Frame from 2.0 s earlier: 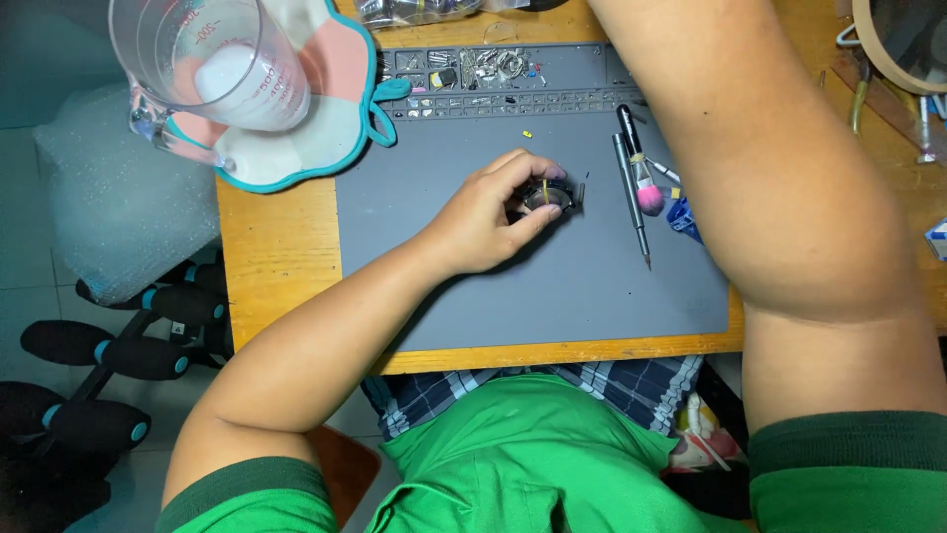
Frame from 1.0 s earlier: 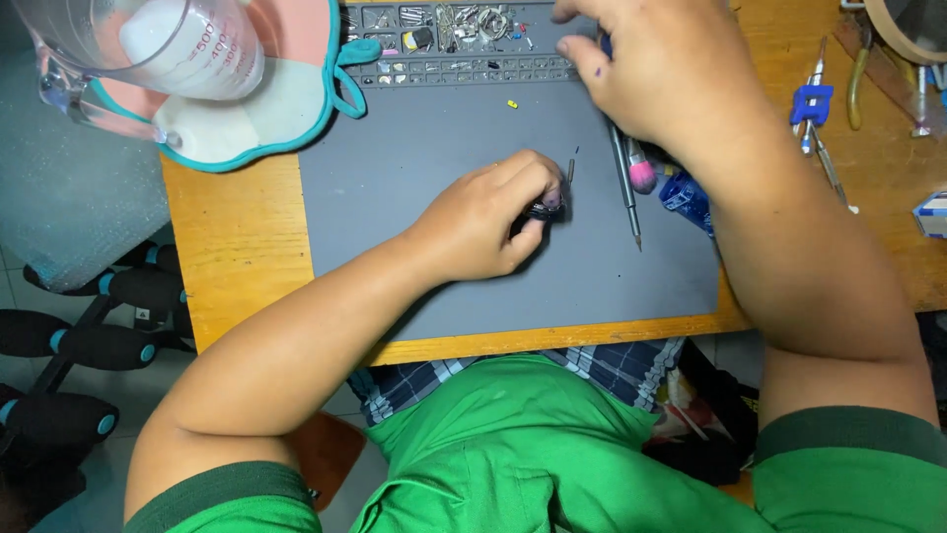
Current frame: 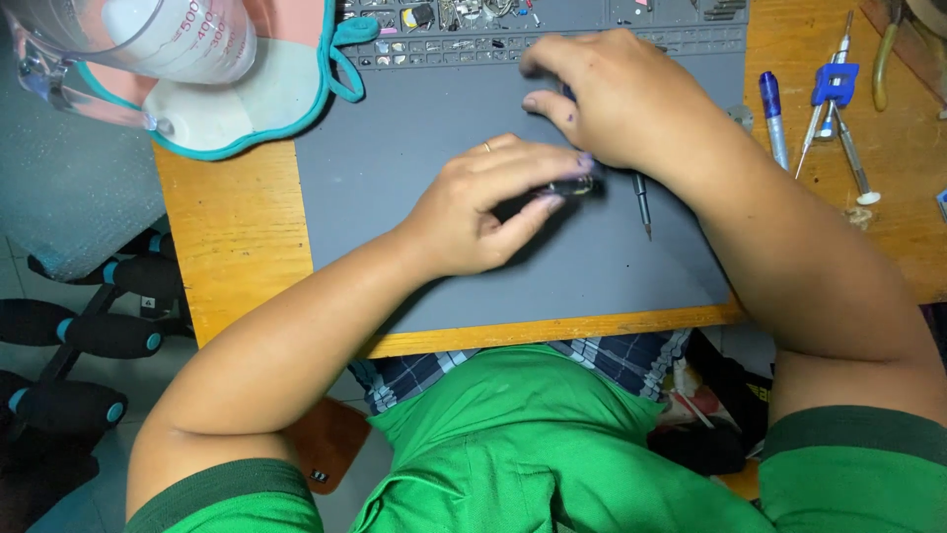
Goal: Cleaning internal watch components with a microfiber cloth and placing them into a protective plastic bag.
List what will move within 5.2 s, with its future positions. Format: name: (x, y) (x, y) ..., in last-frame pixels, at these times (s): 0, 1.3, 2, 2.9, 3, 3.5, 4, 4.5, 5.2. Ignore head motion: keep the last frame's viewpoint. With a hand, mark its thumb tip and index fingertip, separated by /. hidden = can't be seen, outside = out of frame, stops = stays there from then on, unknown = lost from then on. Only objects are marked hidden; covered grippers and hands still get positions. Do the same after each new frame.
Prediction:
black watch case with yellow rubber band: (568, 185) (547, 156) (545, 155) (547, 160) (546, 159) (546, 170) (549, 156) (551, 155) (555, 166)
navy microfiber cloth: hidden (615, 155) (619, 166) (612, 175) (610, 176) (612, 182) (611, 173) (613, 172) (612, 184)
left hand: (554, 195)/(578, 166) (550, 168)/(557, 132) (547, 160)/(560, 122) (548, 165)/(566, 127) (547, 162)/(562, 124) (549, 171)/(567, 137) (548, 161)/(568, 132) (548, 164)/(565, 131) (548, 173)/(569, 145)
right hand: (536, 98)/(537, 72) (606, 133)/(595, 126) (580, 150)/(581, 145) (577, 152)/(580, 148) (576, 159)/(581, 152) (573, 165)/(583, 160) (578, 156)/(582, 155) (584, 164)/(588, 143) (583, 177)/(590, 163)

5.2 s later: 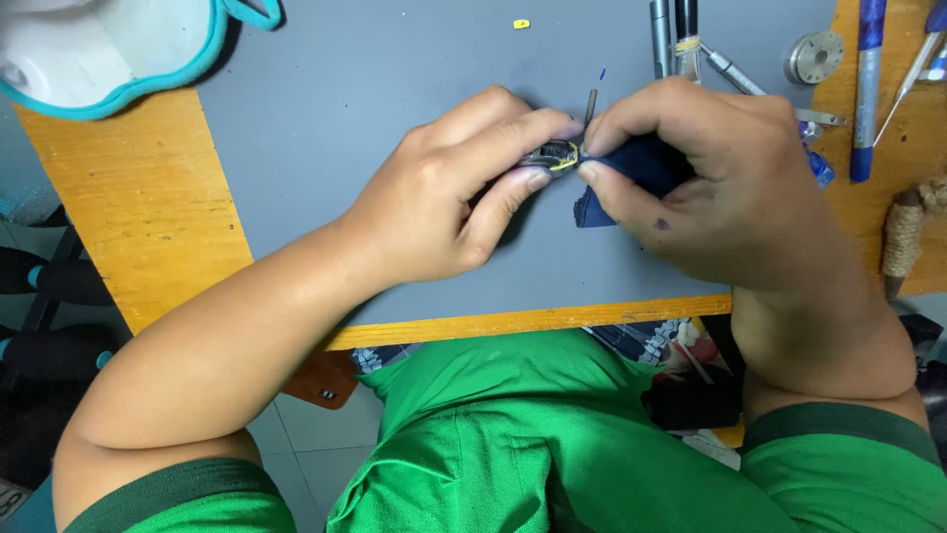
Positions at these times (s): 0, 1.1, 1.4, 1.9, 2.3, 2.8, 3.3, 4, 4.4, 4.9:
black watch case with yellow rubber band: (550, 157) (422, 60) (428, 89) (462, 117) (479, 127) (472, 160) (462, 150) (472, 157) (471, 162) (474, 182)
navy microfiber cloth: (632, 175) (594, 181) (584, 170) (607, 208) (608, 197) (587, 194) (575, 192) (558, 181) (561, 187) (568, 204)
tiny yellow and black watch part: (521, 24) (521, 24) (538, 51) (573, 105) (593, 98) (561, 125) (538, 130) hidden hidden hidden
left hand: (539, 168)/(572, 124) (444, 78)/(421, 28) (445, 106)/(434, 45) (480, 127)/(483, 74) (522, 140)/(515, 97) (544, 158)/(549, 142) (527, 139)/(535, 130) (537, 149)/(532, 153) (531, 146)/(527, 149) (537, 176)/(546, 171)
right hand: (592, 160)/(602, 143) (553, 51)/(548, 25) (534, 30)/(534, 28) (584, 91)/(581, 84) (607, 86)/(577, 66) (579, 111)/(574, 115) (573, 116)/(592, 46) (577, 137)/(555, 107) (559, 142)/(557, 126) (573, 170)/(574, 148)

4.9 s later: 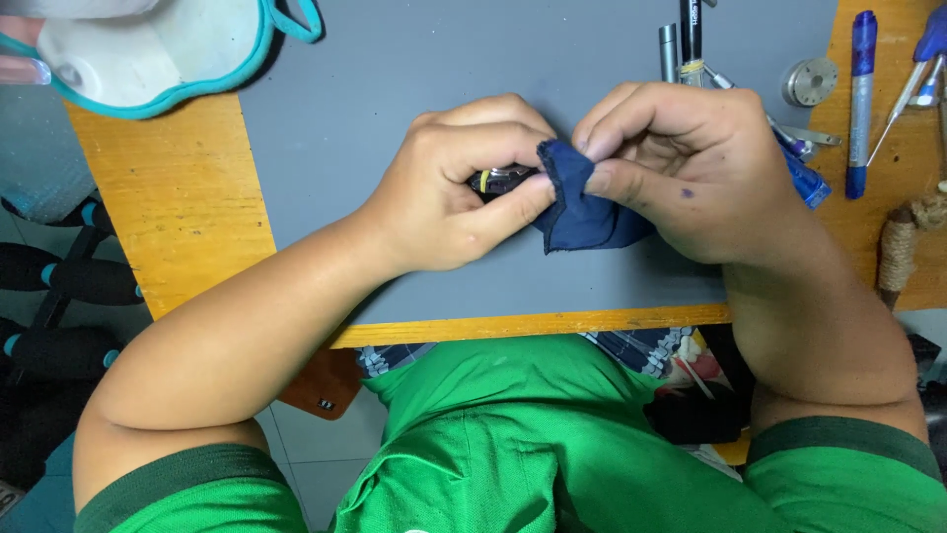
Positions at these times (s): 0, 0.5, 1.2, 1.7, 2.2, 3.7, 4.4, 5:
black watch case with yellow rubber band: (500, 181) (490, 164) (493, 156) (494, 161) (495, 163) (504, 184) (497, 175) (564, 167)
navy microfiber cloth: (584, 204) (573, 190) (569, 193) (569, 197) (571, 210) (566, 228) (568, 224) (611, 220)
left hand: (560, 176)/(567, 172) (553, 154)/(554, 161) (550, 150)/(555, 147) (541, 155)/(549, 162) (548, 155)/(553, 156) (550, 177)/(546, 177) (552, 164)/(549, 171) (621, 142)/(612, 150)
right hand: (590, 173)/(591, 153) (575, 158)/(572, 127) (589, 140)/(575, 139) (573, 149)/(581, 139) (587, 145)/(589, 143) (572, 173)/(573, 153) (570, 163)/(572, 143) (623, 125)/(622, 108)

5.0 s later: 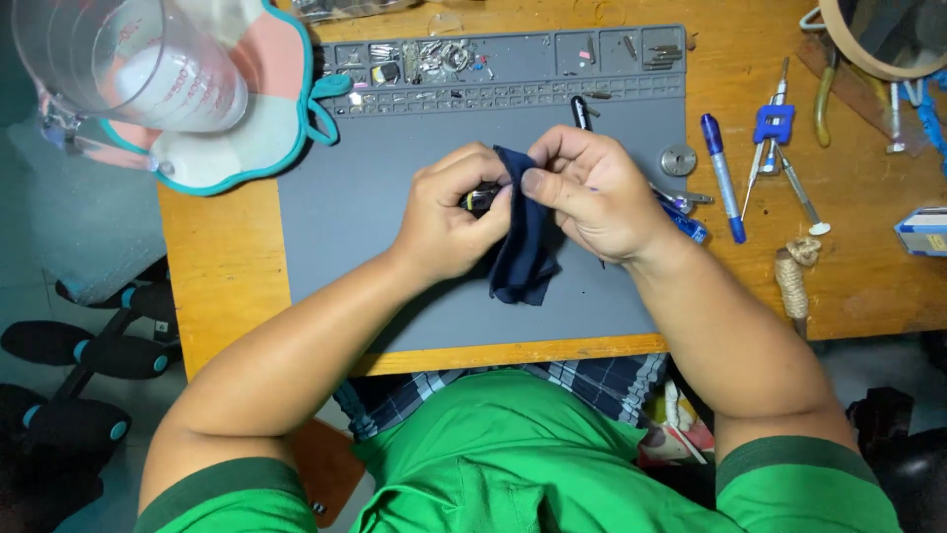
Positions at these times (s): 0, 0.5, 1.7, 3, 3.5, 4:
black watch case with yellow rubber band: (481, 198) (460, 177) (455, 180) (469, 195) stops
navy microfiber cloth: (522, 237) (505, 215) (496, 216) (493, 236) stops
left hand: (514, 181)/(510, 187) (493, 164)/(490, 174) (497, 178)/(495, 182) (480, 204)/(486, 193) stops
right hand: (518, 174)/(519, 165) (516, 161)/(505, 157) (507, 171)/(505, 176) (511, 183)/(479, 186) (512, 183)/(478, 192) (490, 194)/(479, 188)

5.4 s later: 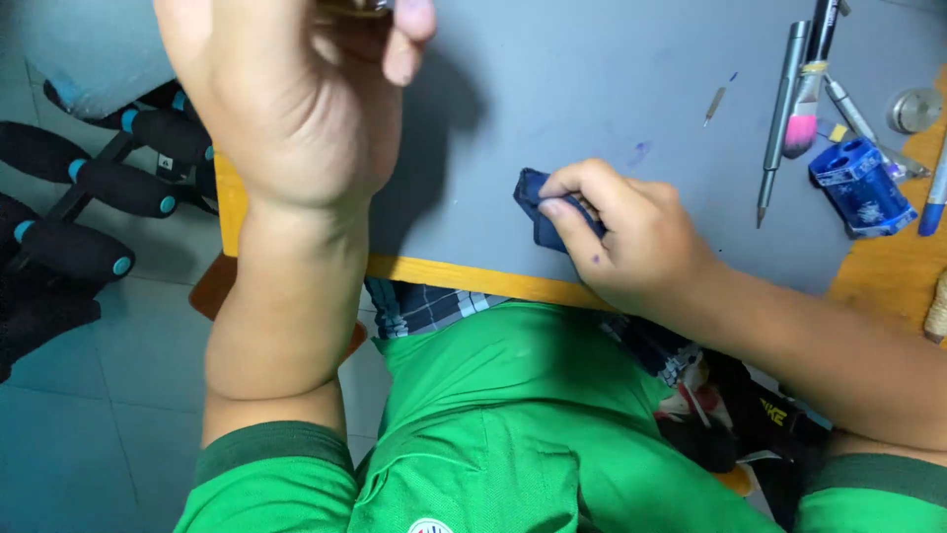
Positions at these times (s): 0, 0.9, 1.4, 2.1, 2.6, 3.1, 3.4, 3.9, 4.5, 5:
black watch case with yellow rubber band: hidden outside (128, 385) (209, 281) (293, 243) (283, 237) (272, 222) (326, 227) (670, 79) (659, 115)
navy microfiber cloth: (550, 207) (381, 349) (434, 256) (535, 220) (704, 189) (576, 206) (429, 279) (613, 211) (754, 140) (757, 106)
tiny yellow and black watch part: hidden hidden outside (156, 271) (310, 221) (298, 213) (245, 182) (369, 205) (561, 157) (730, 115)
right hand: (556, 206)/(554, 192) (373, 291)/(369, 289) (450, 239)/(445, 213) (607, 154)/(572, 155) (788, 117)/(763, 123) (507, 225)/(506, 203) (354, 322)/(353, 310) (676, 130)/(663, 101) (906, 23)/(886, 3) (775, 80)/(807, 51)

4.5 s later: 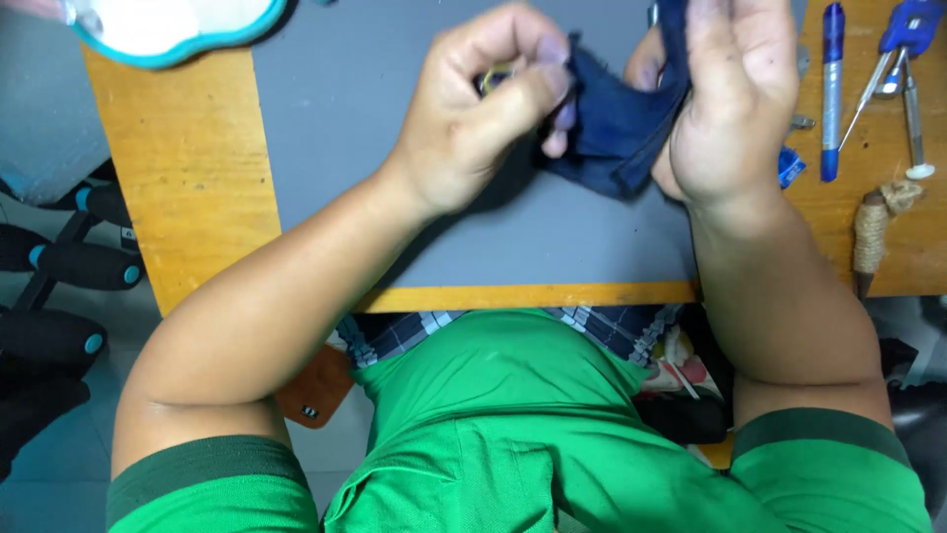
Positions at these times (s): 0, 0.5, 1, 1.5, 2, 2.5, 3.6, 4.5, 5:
black watch case with yellow rubber band: (500, 80) (521, 112) (502, 80) (507, 89) (503, 93) (508, 95) (556, 60) (548, 49) (548, 61)
navy microfiber cloth: (621, 118) (606, 89) (604, 63) (607, 61) (602, 100) (591, 122) (602, 123) (595, 115) (644, 88)
tiny yellow and black watch part: (434, 167) (585, 101) (566, 61) (569, 73) hidden hidden hidden hidden hidden
left hand: (568, 69)/(560, 81) (573, 102)/(558, 110) (555, 62)/(541, 74) (555, 73)/(543, 83) (560, 82)/(556, 83) (559, 79)/(556, 79) (564, 84)/(568, 18) (561, 68)/(570, 3) (569, 74)/(566, 34)
right hand: outside (615, 61)/(635, 30) (623, 42)/outside (578, 82)/outside (618, 86)/(603, 39) (582, 67)/(583, 61) (611, 47)/(606, 43) (603, 56)/(593, 34) outside

